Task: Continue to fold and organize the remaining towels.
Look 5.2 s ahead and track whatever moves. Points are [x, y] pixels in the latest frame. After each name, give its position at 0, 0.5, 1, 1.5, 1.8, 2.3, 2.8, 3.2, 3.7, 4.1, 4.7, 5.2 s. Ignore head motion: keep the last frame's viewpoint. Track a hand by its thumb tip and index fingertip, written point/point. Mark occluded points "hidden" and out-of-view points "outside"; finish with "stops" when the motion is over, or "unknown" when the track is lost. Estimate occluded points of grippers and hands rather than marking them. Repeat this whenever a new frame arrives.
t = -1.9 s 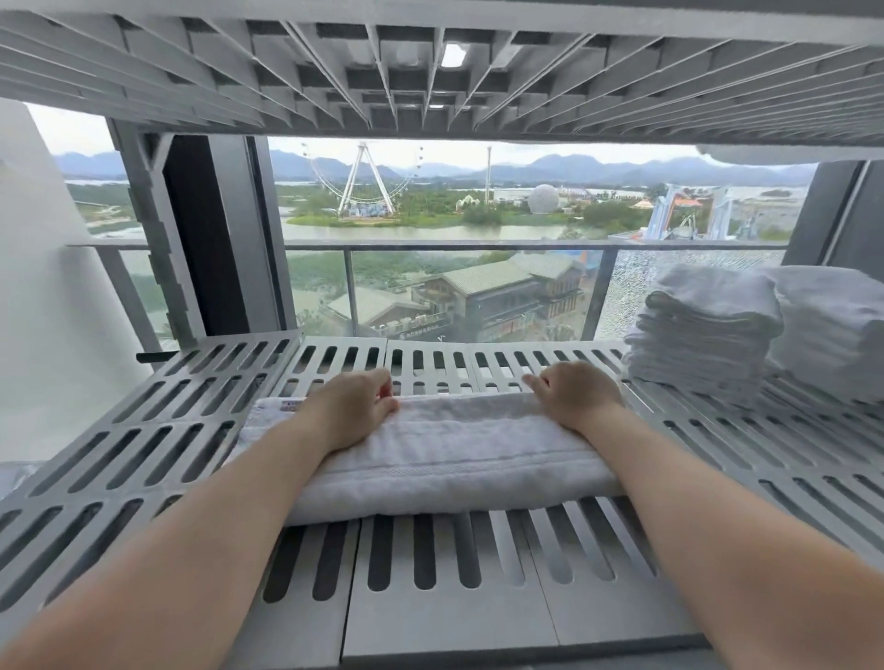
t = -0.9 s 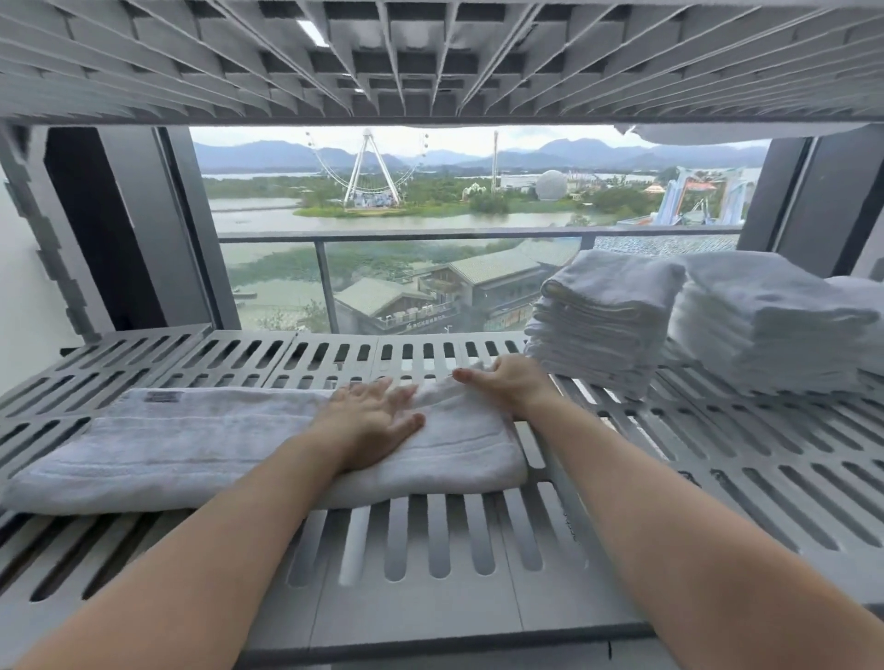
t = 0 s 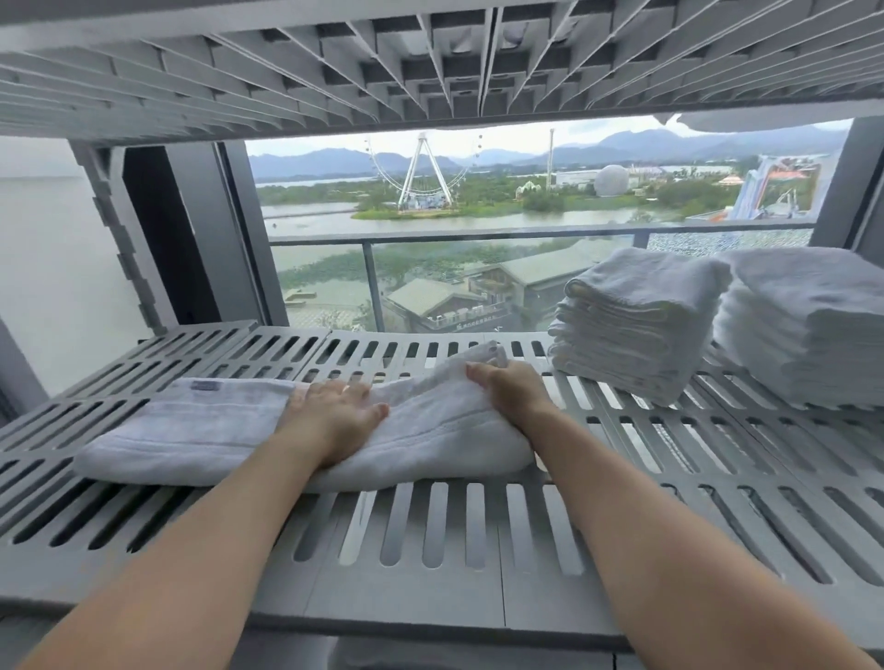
white towel: [311, 431] [314, 438] [258, 425] [199, 434] [227, 424] [228, 413] [246, 437] [276, 458] [265, 453] [307, 442] [604, 447] outside
left hand: [384, 403]/[366, 380] [344, 386]/[340, 366] [203, 377]/[223, 382] [136, 338]/[194, 365] [168, 321]/[199, 338] [251, 375]/[223, 384] [231, 397]/[268, 377] [269, 478]/[269, 422] [259, 493]/[259, 418] [297, 478]/[303, 392] [600, 492]/[593, 378] outside
right hand: [465, 370]/[473, 384] [420, 289]/[409, 308] [224, 329]/[234, 332] [183, 378]/[176, 384] [151, 374]/[161, 397] [105, 445]/[120, 438] [243, 433]/[251, 473] [313, 463]/[355, 429] [319, 472]/[338, 413] [361, 459]/[373, 399] [697, 498]/[716, 420] outside

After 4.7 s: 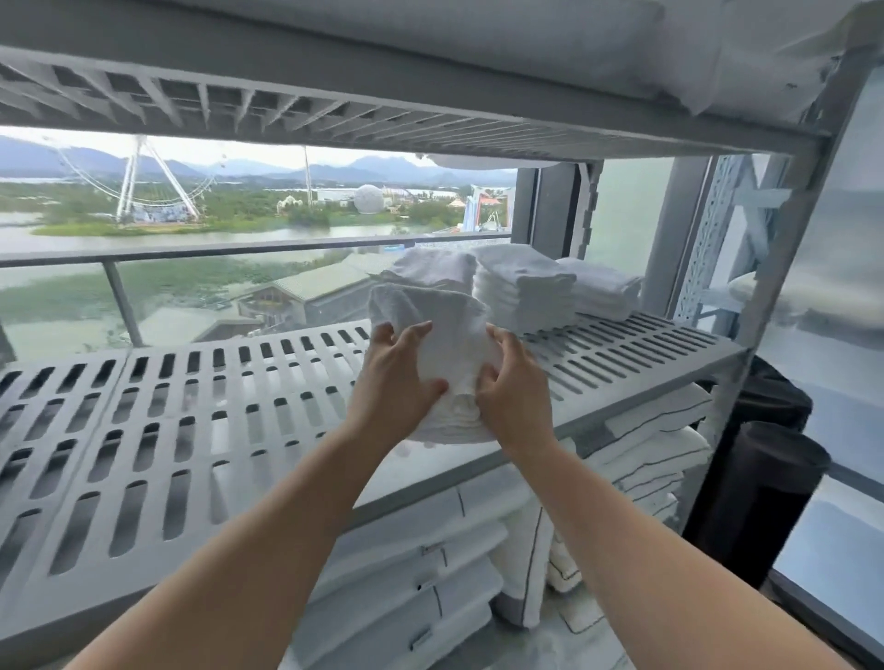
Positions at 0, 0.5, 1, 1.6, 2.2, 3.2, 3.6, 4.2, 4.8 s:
white towel: [439, 359] [607, 330] [674, 281] [616, 244] [589, 266] [586, 271] [582, 276] [586, 265] [586, 263]
stack of folded white towels: [601, 289] [601, 289] [601, 289] [601, 289] [601, 289] [622, 292] [618, 299] [628, 293] [617, 296]
left hand: [443, 384]/[425, 319] [615, 350]/[604, 297] [680, 293]/[668, 253] [624, 256]/[606, 227] [619, 269]/[590, 262] [606, 243]/[588, 247] [605, 258]/[586, 250] [607, 266]/[572, 250] [595, 267]/[574, 252]
right hand: [489, 370]/[489, 328] [660, 342]/[663, 306] [721, 289]/[723, 260] [664, 236]/[659, 219] [628, 254]/[620, 245] [627, 258]/[623, 269] [630, 266]/[619, 276] [631, 272]/[624, 280] [625, 270]/[611, 284]

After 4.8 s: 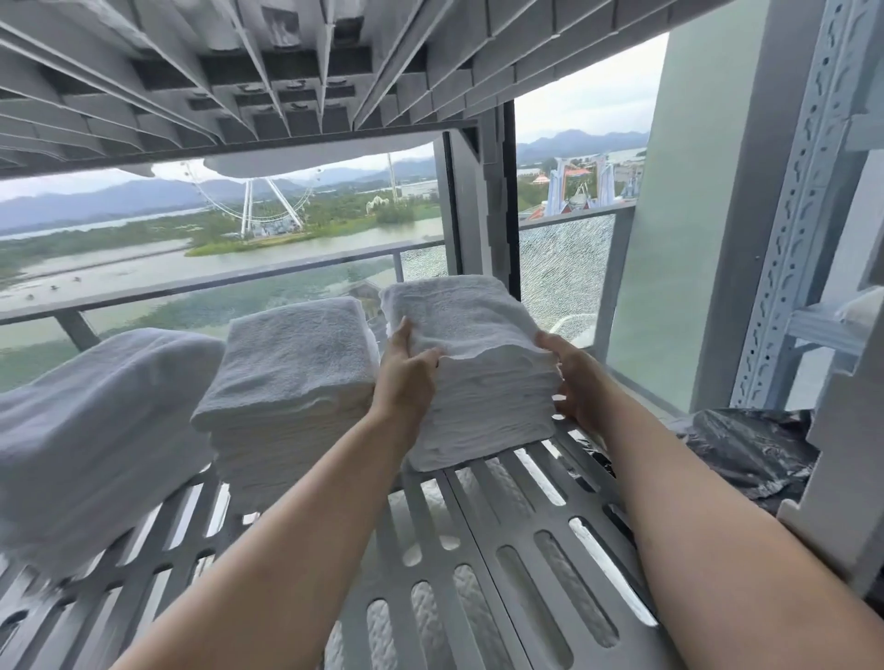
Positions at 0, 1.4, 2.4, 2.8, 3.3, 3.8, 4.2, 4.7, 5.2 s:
white towel: [467, 321] [443, 317] [457, 320] stops
stack of folded white towels: [290, 394] [290, 394] [290, 394] [298, 410] [316, 415] [315, 407] [323, 400] [308, 402] [326, 393]
stack of folded white towels: [481, 412] [458, 414] stops
left hand: [441, 348]/[413, 314] [493, 324]/[444, 306] [249, 356]/[231, 341] [220, 380]/[256, 388] [237, 392]/[268, 391] [245, 395]/[271, 410] [233, 371]/[278, 386] [97, 351]/[125, 366] outside/[2, 402]
right hand: [529, 339]/[519, 359] [490, 322]/[469, 345] [346, 318]/[330, 318] [251, 349]/[263, 333] [261, 367]/[277, 345] [264, 358]/[275, 357] [239, 420]/[265, 391] [188, 364]/[233, 384] outside

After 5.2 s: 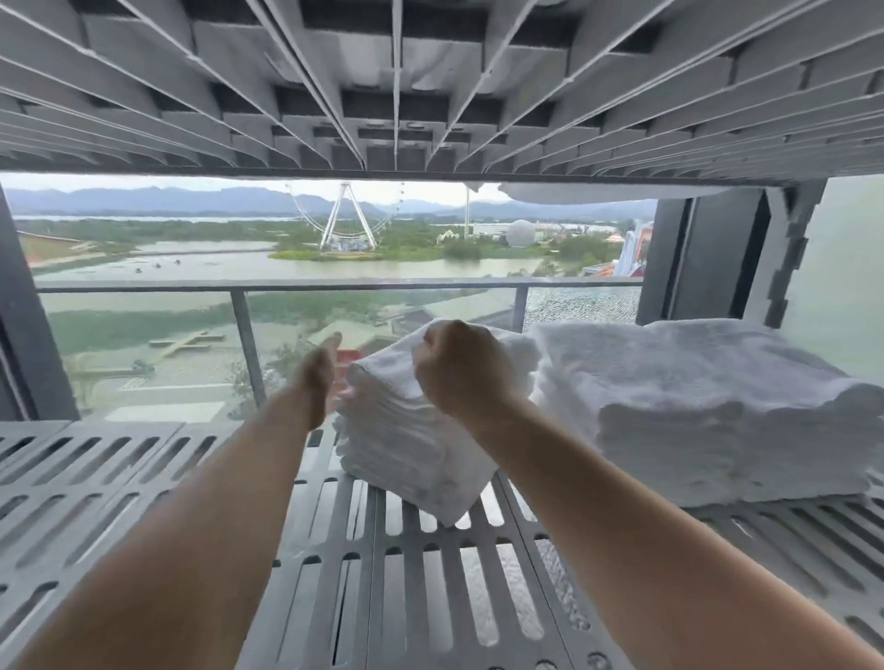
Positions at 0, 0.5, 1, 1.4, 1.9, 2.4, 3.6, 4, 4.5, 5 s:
stack of folded white towels: [428, 421] [483, 430] [476, 430] [475, 422] [478, 420] [484, 419] [488, 410] [488, 410] [493, 415] [488, 419]
left hand: [343, 335]/[374, 358] [422, 379]/[469, 414] [423, 379]/[470, 400] [429, 383]/[454, 379] [424, 354]/[464, 379] [429, 357]/[460, 372] [436, 349]/[458, 360] [444, 361]/[461, 373] [537, 344]/[530, 339] [528, 340]/[516, 332]
right hand: [428, 342]/[431, 360] [463, 370]/[456, 375] [444, 384]/[450, 355] [437, 377]/[434, 353] [457, 346]/[459, 338] [446, 353]/[453, 348] [457, 407]/[475, 397] [460, 407]/[475, 402] [548, 371]/[546, 366] [531, 389]/[536, 385]

